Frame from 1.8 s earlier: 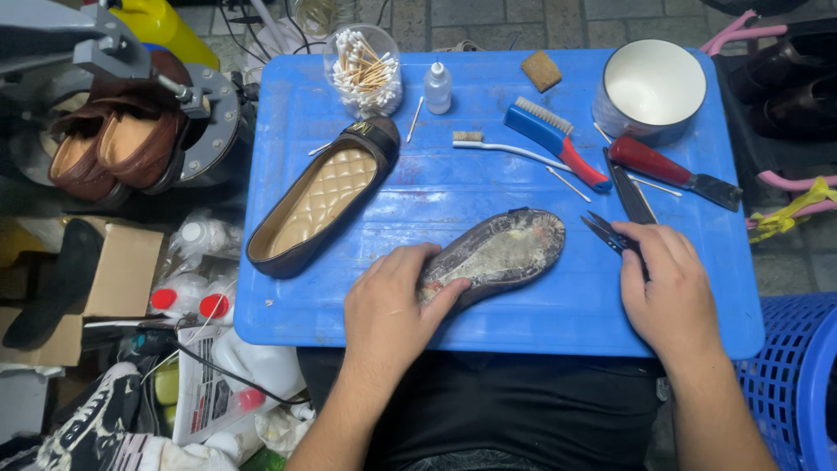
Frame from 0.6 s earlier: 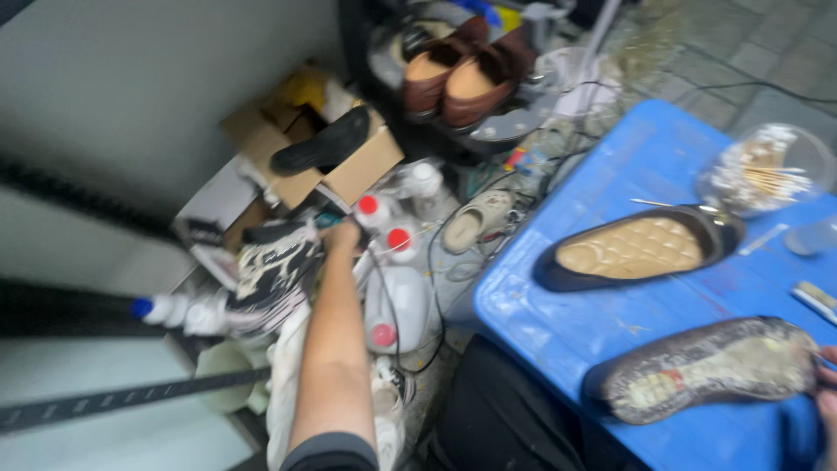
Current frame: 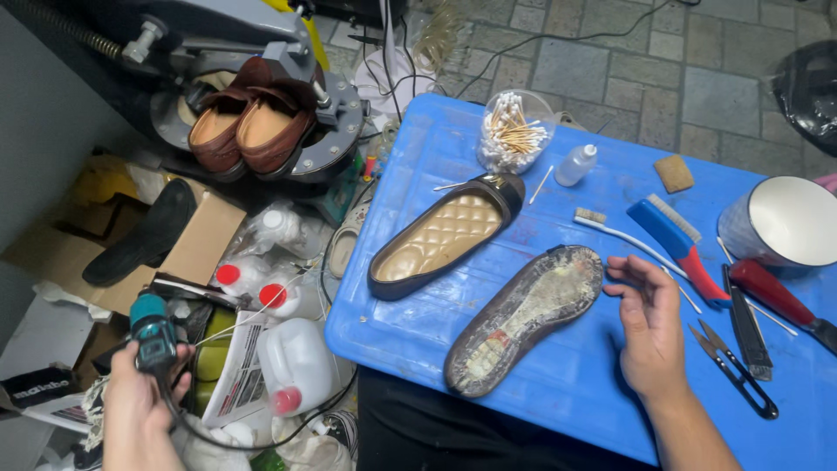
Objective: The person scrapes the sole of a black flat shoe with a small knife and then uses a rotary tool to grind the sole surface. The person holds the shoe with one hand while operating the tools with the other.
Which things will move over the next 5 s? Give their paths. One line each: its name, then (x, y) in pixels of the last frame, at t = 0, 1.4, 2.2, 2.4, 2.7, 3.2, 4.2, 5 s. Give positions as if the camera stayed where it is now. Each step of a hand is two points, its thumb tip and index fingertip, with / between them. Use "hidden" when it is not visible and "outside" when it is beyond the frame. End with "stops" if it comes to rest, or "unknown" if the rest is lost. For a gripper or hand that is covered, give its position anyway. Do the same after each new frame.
black flat shoe with worn, scraped sole: (526, 318) (526, 318) (526, 318) (553, 308) (532, 370) (535, 370) (572, 398) (568, 401)
teal and black rotary tool: (154, 340) (682, 317) (685, 347) (707, 372) (678, 395) (693, 414) (672, 421) (663, 421)
left hand: (132, 345)/(172, 341) (635, 412)/(608, 340) (601, 391)/(571, 325) (547, 359)/(512, 276) (553, 379)/(532, 326) (516, 331)/(533, 317) (603, 402)/(565, 298) (604, 403)/(567, 300)
right hand: (625, 299)/(631, 260) (714, 284)/(648, 263) (684, 297)/(639, 258) (669, 330)/(636, 272) (639, 416)/(631, 340) (657, 440)/(638, 347) (638, 436)/(642, 351) (634, 437)/(633, 351)

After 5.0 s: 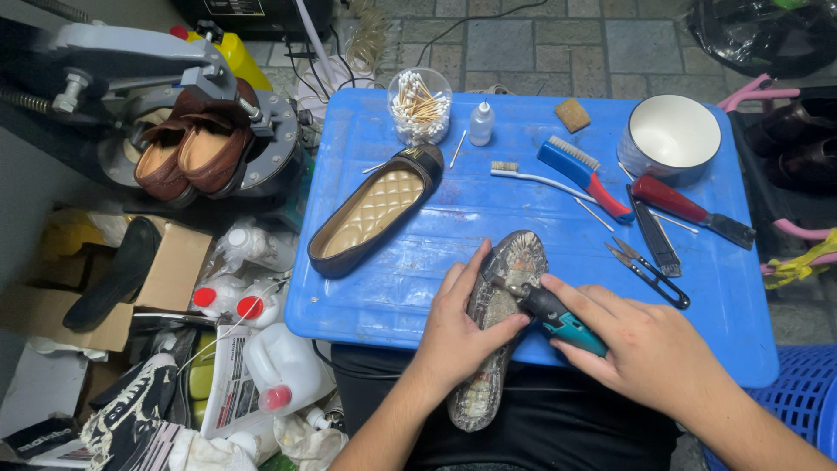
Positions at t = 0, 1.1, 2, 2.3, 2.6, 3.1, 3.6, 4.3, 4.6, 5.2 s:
teal and black rotary tool: (565, 322) (560, 326) (552, 320) (552, 320) (550, 326) (550, 318) (549, 332) (554, 319) (558, 312) (550, 313)
left hand: (527, 323)/(488, 240) (479, 269)/(493, 248) (477, 268)/(491, 248) stops
right hand: (555, 347)/(543, 271) (553, 352)/(541, 280) (543, 348)/(529, 273) (545, 346)/(529, 273) (541, 351)/(526, 277) (540, 346)/(528, 274) (544, 354)/(526, 282) (549, 348)/(531, 278) (547, 341)/(538, 269) (544, 341)/(528, 270)

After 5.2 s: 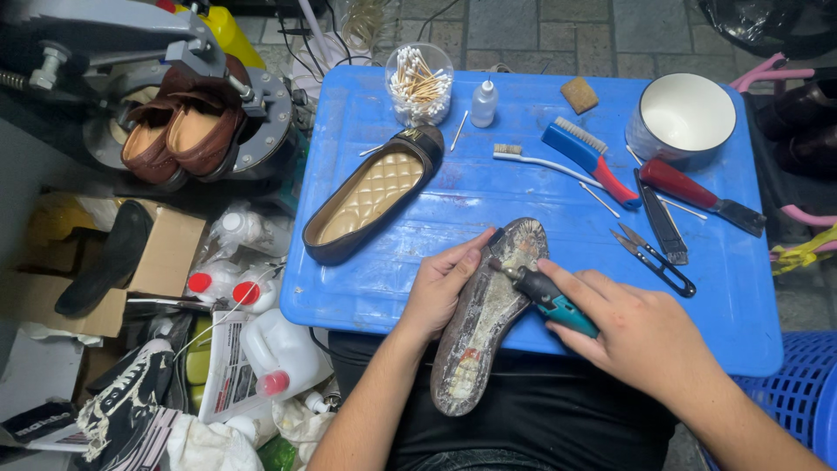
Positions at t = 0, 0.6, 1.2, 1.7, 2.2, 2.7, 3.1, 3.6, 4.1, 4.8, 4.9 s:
teal and black rotary tool: (557, 305) (555, 325) (550, 327) (547, 331) (544, 338) (547, 329) (542, 339) (547, 342) (552, 335) stops
right hand: (550, 333)/(535, 260) (550, 347)/(523, 274) (555, 355)/(516, 281) (556, 355)/(511, 279) (555, 360)/(511, 286) (554, 360)/(511, 285) (552, 362)/(508, 287) (554, 367)/(516, 293) (554, 364)/(520, 293) (557, 361)/(521, 290) (558, 356)/(525, 287)

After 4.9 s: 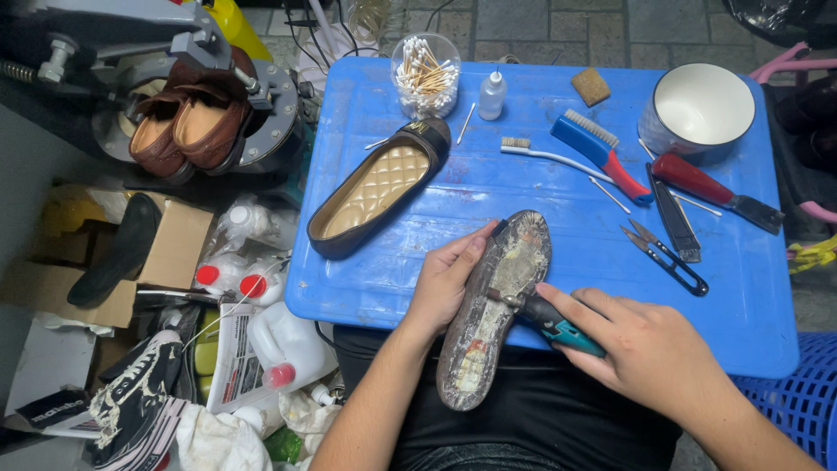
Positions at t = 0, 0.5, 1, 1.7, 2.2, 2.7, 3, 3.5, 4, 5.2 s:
teal and black rotary tool: (562, 327) (560, 329) (556, 333) (551, 338) (554, 328) (551, 327) (549, 332) (549, 333) (550, 327) (545, 336)
right hand: (565, 354)/(532, 284) (565, 358)/(531, 287) (562, 360)/(529, 289) (561, 363)/(518, 288) (564, 359)/(518, 284) (563, 356)/(517, 282) (560, 357)/(514, 282) (557, 358)/(513, 286) (559, 358)/(513, 285) (556, 365)/(510, 291)

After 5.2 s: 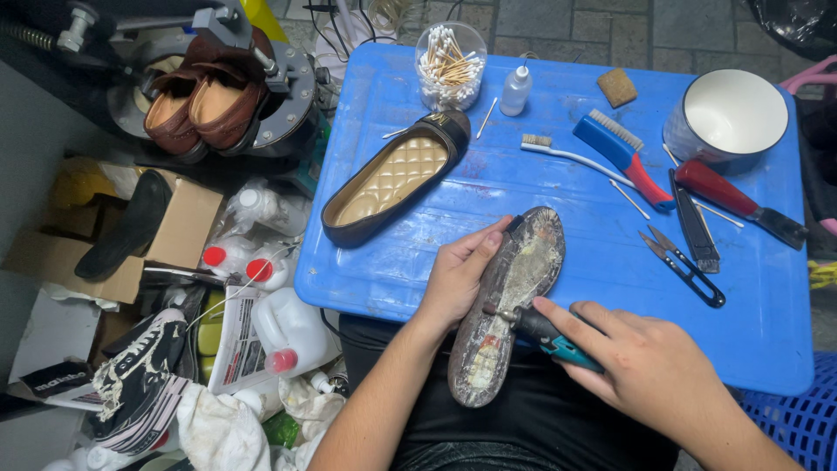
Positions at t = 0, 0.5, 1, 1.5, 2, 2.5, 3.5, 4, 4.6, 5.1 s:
black flat shoe with worn, scraped sole: (505, 306) (505, 305) (505, 306) (504, 304) (507, 304) (508, 257) (533, 237) stops
teal and black rotary tool: (558, 341) (563, 336) (562, 343) (566, 342) (568, 344) (632, 325) (569, 319) stops
left hand: (497, 235)/(513, 221) (497, 235)/(513, 220) (497, 237)/(511, 221) (495, 235)/(511, 219) (496, 235)/(512, 219) (519, 207)/(523, 181) (502, 303)/(480, 235) stops
right hand: (567, 371)/(525, 294) (572, 371)/(531, 294) (572, 370)/(534, 294) (569, 368)/(535, 291) (571, 372)/(539, 297) (608, 357)/(615, 281) (558, 347)/(561, 275) (555, 344)/(557, 271) stops

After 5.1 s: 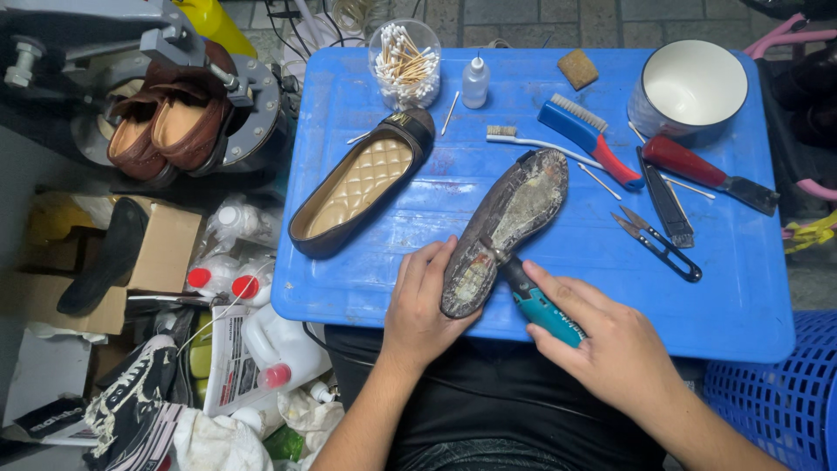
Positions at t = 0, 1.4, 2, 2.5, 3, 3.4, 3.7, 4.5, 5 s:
teal and black rotary tool: (540, 306) (533, 314) (534, 315) (531, 320) (529, 323) (534, 318) (531, 319) stops

